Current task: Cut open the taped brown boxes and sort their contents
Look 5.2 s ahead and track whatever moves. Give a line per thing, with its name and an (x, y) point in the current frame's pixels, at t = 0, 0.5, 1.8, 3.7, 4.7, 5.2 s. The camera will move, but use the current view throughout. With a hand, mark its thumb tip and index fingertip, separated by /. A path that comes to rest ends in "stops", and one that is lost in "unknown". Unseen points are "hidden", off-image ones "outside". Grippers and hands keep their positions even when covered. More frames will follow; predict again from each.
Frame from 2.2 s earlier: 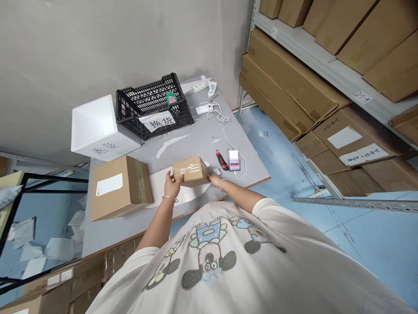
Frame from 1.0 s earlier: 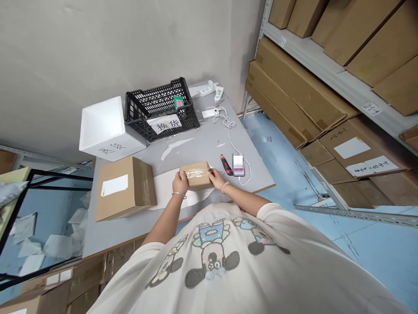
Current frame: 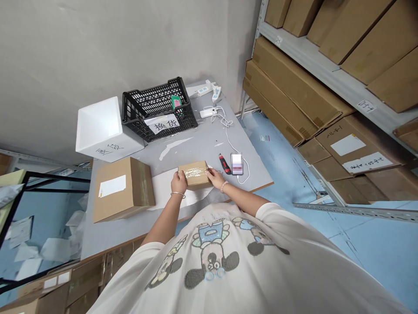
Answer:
small taped brown cardboard box: (194, 174) (194, 174) (194, 175) (202, 180) stops
left hand: (181, 171)/(182, 172) (181, 171)/(182, 172) (182, 171)/(182, 172) (190, 183)/(181, 176) (207, 191)/(198, 175) (205, 194)/(198, 172)

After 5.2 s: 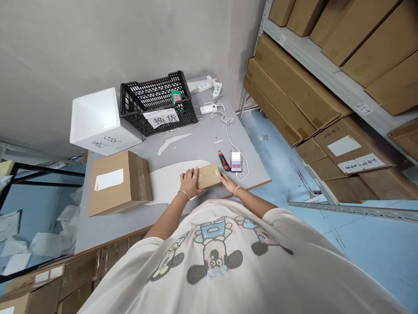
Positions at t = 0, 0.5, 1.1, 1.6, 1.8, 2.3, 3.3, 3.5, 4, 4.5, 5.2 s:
small taped brown cardboard box: (204, 178) (195, 172) (186, 175) (188, 165) (189, 165) (200, 169) (201, 172) (200, 172) (199, 172) (200, 173) (196, 173)
left hand: (204, 190)/(197, 168) (196, 184)/(180, 167) (190, 180)/(172, 169) (192, 175)/(174, 161) (192, 178)/(175, 161) (201, 182)/(191, 163) (203, 180)/(195, 165) (196, 173)/(194, 165) (196, 172)/(193, 164) (198, 173)/(193, 169) (199, 173)/(194, 162)

